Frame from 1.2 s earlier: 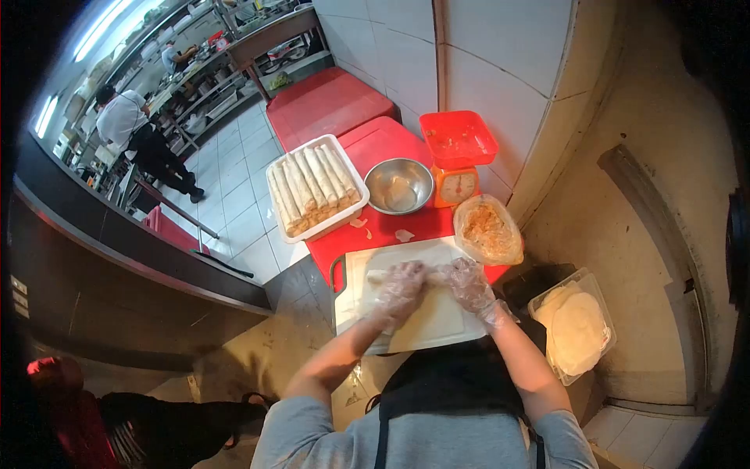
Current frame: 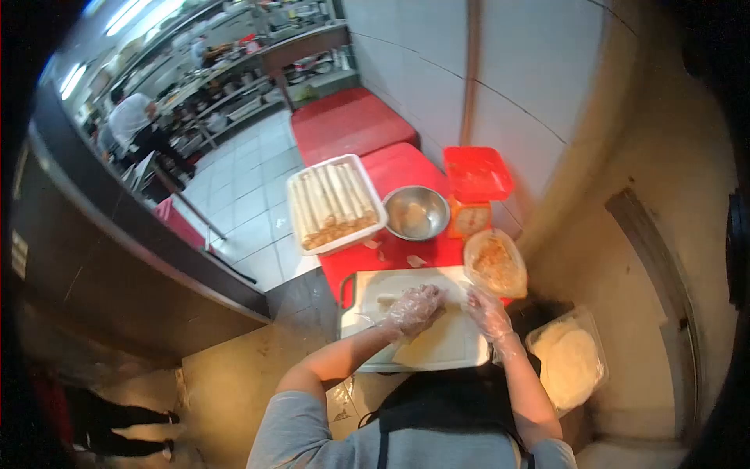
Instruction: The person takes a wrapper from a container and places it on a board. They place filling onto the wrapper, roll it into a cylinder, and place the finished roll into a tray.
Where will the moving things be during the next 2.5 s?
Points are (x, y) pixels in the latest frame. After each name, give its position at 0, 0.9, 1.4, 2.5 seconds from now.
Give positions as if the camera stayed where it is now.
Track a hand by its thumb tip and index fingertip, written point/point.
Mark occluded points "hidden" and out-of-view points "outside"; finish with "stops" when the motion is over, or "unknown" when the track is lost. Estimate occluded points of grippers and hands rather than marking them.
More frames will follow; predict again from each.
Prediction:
rolled spring roll: (423, 303) (426, 303) (425, 301) (308, 203)
left hand: (441, 312)/(441, 297) (463, 310)/(463, 302) (445, 309)/(442, 299) (326, 199)/(312, 193)
right hand: (465, 309)/(468, 290) (470, 306)/(471, 305) (499, 309)/(493, 299) (561, 362)/(565, 352)

